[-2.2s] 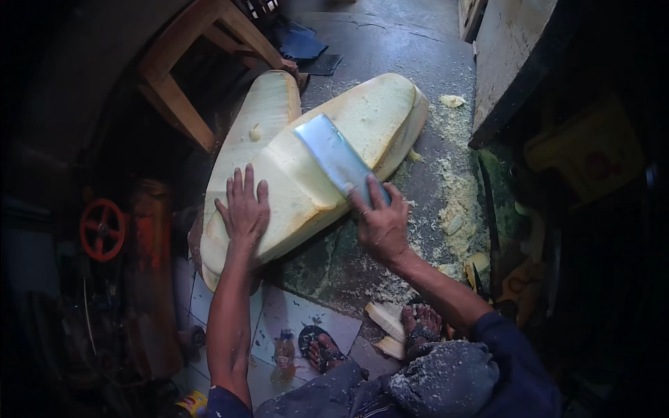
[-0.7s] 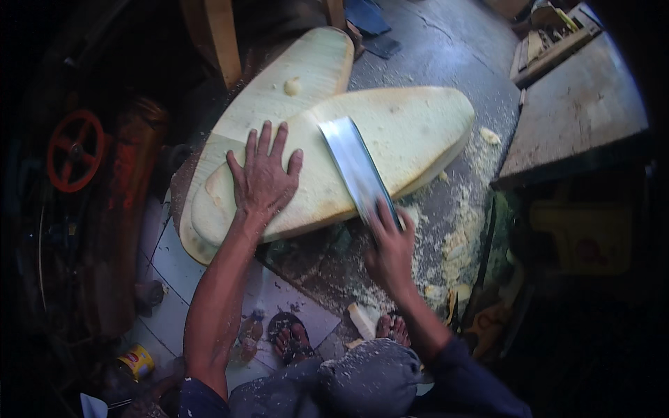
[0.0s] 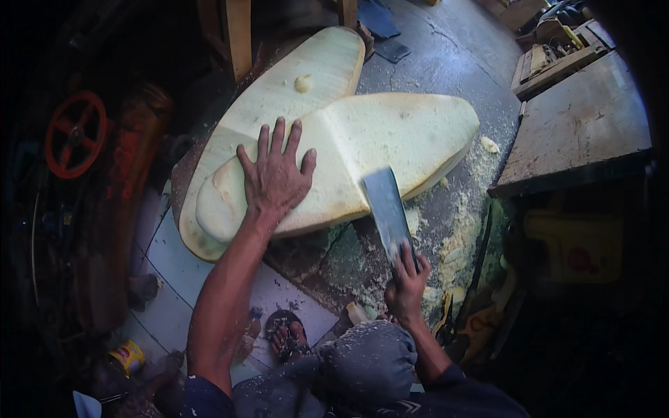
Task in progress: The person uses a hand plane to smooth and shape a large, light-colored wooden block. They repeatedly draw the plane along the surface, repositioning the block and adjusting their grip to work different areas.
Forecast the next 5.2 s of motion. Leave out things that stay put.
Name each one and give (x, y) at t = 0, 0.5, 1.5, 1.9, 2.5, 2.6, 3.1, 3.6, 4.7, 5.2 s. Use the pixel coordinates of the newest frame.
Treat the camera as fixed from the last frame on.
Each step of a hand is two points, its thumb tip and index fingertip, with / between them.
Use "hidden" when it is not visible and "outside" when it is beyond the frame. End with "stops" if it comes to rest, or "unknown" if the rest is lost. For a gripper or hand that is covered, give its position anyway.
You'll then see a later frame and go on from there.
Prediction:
large pale seat-shaped foam block: (340, 162) (350, 160) (348, 153) (347, 150) (346, 154) (345, 152) (341, 156) (342, 156) (344, 154) (346, 151)
flat blue metal rasp: (391, 219) (344, 173) (380, 178) (405, 178) (395, 164) (385, 166) (377, 170) (382, 168) (466, 116) (384, 172)
right hand: (392, 262)/(387, 238) (377, 253)/(366, 232) (385, 236)/(382, 211) (402, 235)/(399, 209) (395, 220)/(400, 188) (387, 220)/(391, 188) (381, 220)/(384, 189) (392, 208)/(392, 183) (440, 175)/(449, 151) (416, 193)/(426, 169)

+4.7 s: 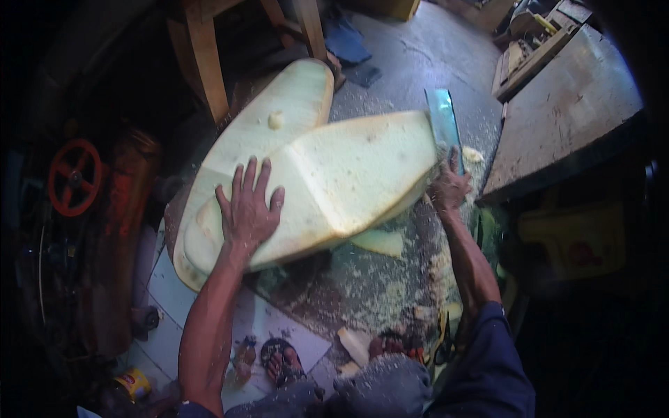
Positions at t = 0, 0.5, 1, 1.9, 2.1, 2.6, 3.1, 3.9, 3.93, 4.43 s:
large pale seat-shaped foam block: (319, 188) (320, 185) (318, 189) (320, 185) (326, 185) (342, 300) (329, 315) (309, 293) stops
flat blue metal rasp: (445, 131) (364, 201) (449, 131) (357, 190) (444, 134) (439, 173) (416, 177) (381, 162) (397, 170) (300, 181)
left hand: (279, 193)/(265, 163) (279, 194)/(264, 163) (274, 194)/(261, 163) (272, 195)/(260, 165) (270, 170)/(244, 151) (326, 360)/(278, 311) (297, 417)/(264, 395) (282, 404)/(260, 386) (281, 403)/(259, 385) (282, 402)/(257, 380)
right hand: (425, 195)/(432, 169) (400, 217)/(406, 192) (439, 186)/(446, 159) (417, 202)/(412, 177) (431, 185)/(439, 164) (396, 236)/(432, 205) (372, 226)/(367, 205) (316, 270)/(309, 239) (320, 266)/(311, 236) (333, 222)/(332, 192)

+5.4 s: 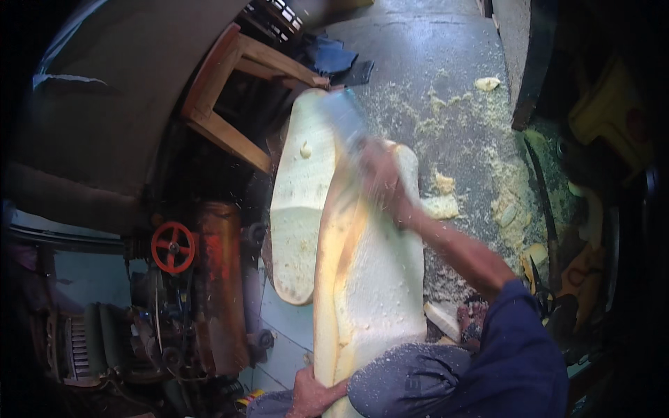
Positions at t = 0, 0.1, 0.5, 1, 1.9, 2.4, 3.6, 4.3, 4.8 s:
large pale seat-shaped foam block: (369, 277) (371, 257) (366, 267) (368, 256) (363, 270) (374, 252) (370, 271) stops
flat blue metal rasp: (351, 131) (282, 258) (343, 132) (281, 242) (335, 186) (337, 275) (366, 190) (383, 187) (392, 167)
left hand: (348, 379)/(335, 367) (352, 375)/(337, 361) (353, 377)/(339, 364) (349, 376)/(337, 363) (359, 375)/(346, 362) (373, 375)/(359, 364) (352, 374)/(345, 366) (346, 381)/(336, 369) (342, 379)/(333, 369)
right hand: (364, 156)/(368, 140) (362, 160)/(362, 149) (343, 211)/(337, 190) (358, 164)/(355, 152) (373, 189)/(369, 167) (390, 239)/(354, 220) (380, 205)/(367, 187) (376, 241)/(352, 224) (380, 214)/(364, 196)

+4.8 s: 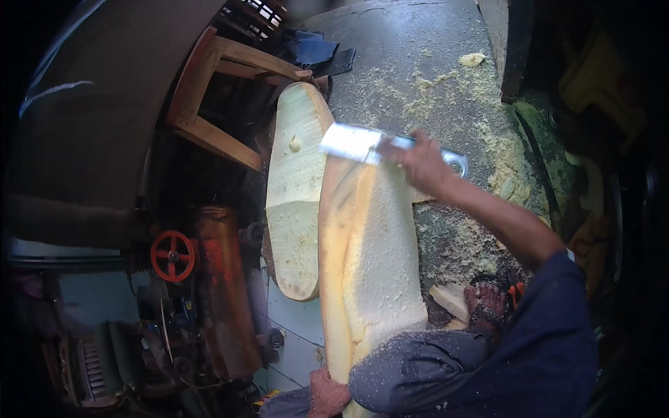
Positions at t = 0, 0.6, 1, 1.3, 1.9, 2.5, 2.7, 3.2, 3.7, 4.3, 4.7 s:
large pale seat-shaped foam block: (369, 261) (372, 260) (366, 238) (369, 259) (399, 248) (408, 223) (369, 126) (399, 179) (345, 160) (356, 141) (417, 150)
flat blue metal rasp: (382, 149) (394, 136) (339, 255) (453, 138) (499, 158) (499, 158) (499, 158) (499, 158) (470, 186) (464, 127) (546, 221)
flat rectangular foam offcut: (420, 194) (420, 194) (420, 194) (420, 194) (420, 194) (420, 194) (420, 194) (420, 194) (420, 194) (466, 31) (432, 19)
left hand: (354, 372)/(344, 363) (360, 370)/(351, 361) (359, 368)/(347, 349) (350, 361)/(344, 346) (340, 333)/(350, 319) (358, 295)/(367, 288) (340, 250)/(351, 231) (367, 227)/(380, 226) (295, 158)/(320, 161) (304, 144)/(331, 145) (359, 153)/(335, 139)
right hand: (375, 199)/(357, 183) (378, 183)/(370, 168) (369, 204)/(349, 189) (438, 160)/(437, 127) (378, 214)/(366, 188) (456, 205)/(454, 194) (447, 154)/(446, 136) (445, 162)/(452, 159) (495, 219)/(492, 204) (488, 169)/(490, 161) (542, 249)/(547, 241)

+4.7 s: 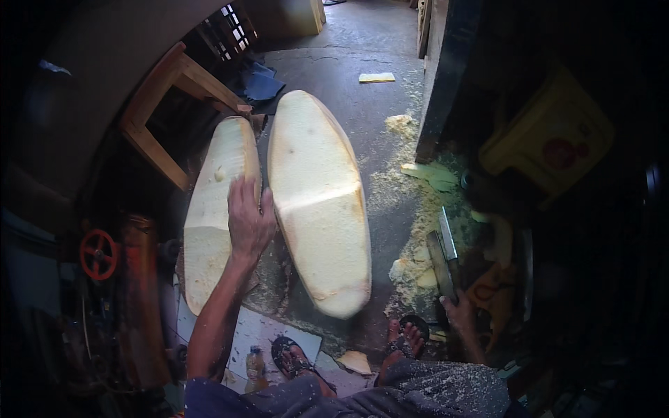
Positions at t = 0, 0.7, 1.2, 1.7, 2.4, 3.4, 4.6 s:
large pale seat-shaped foam block: (320, 199) (317, 207) (328, 268) (312, 262) (296, 262) (298, 259) (317, 253)
flat blue metal rasp: (442, 270) (458, 281) (338, 241) (316, 229) (302, 256) (316, 241) (432, 359)
left hand: (268, 194)/(252, 178) (293, 232)/(290, 237) (279, 294)/(268, 283) (286, 276)/(263, 261) (283, 255)/(264, 239) (286, 256)/(268, 240) (275, 255)/(257, 238)
right hand: (439, 294)/(446, 287) (449, 305)/(460, 286) (354, 256)/(354, 232) (335, 243)/(333, 224) (349, 287)/(341, 264) (356, 297)/(353, 260) (454, 376)/(456, 368)

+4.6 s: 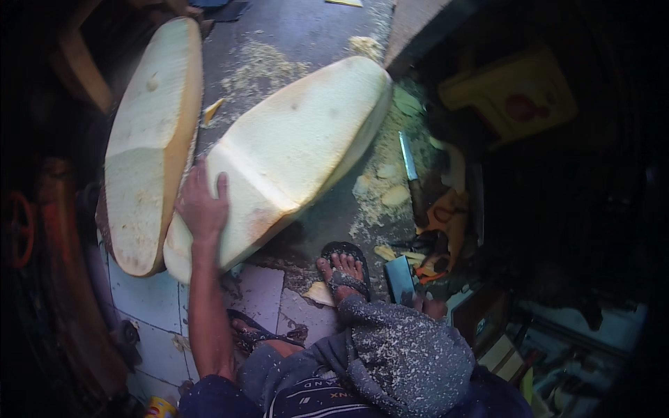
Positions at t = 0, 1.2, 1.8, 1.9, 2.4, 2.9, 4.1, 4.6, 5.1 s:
large pale seat-shaped foam block: (277, 167) (339, 205) (340, 206) (341, 207) (340, 207) (341, 206) (320, 187) (261, 187) (263, 152)
flat blue metal rasp: (401, 282) (421, 323) stops
black-handled scissors: (426, 247) (442, 263) (376, 269) (376, 270) (384, 279) (379, 285) (421, 272) stops
left hand: (221, 175)/(197, 157) (314, 264)/(277, 258) (315, 265)/(285, 254) (315, 266)/(285, 254) (314, 267)/(285, 256) (314, 267)/(284, 255) (254, 240)/(249, 237) (213, 255)/(227, 249) (223, 199)/(208, 192)
right hand: (417, 300)/(416, 292) (426, 273)/(439, 271) (362, 279)/(384, 289) (363, 280)/(384, 290) (370, 284)/(390, 294) (366, 281)/(384, 295) (323, 193)/(332, 169) (415, 250)/(425, 238) (462, 214)/(475, 211)

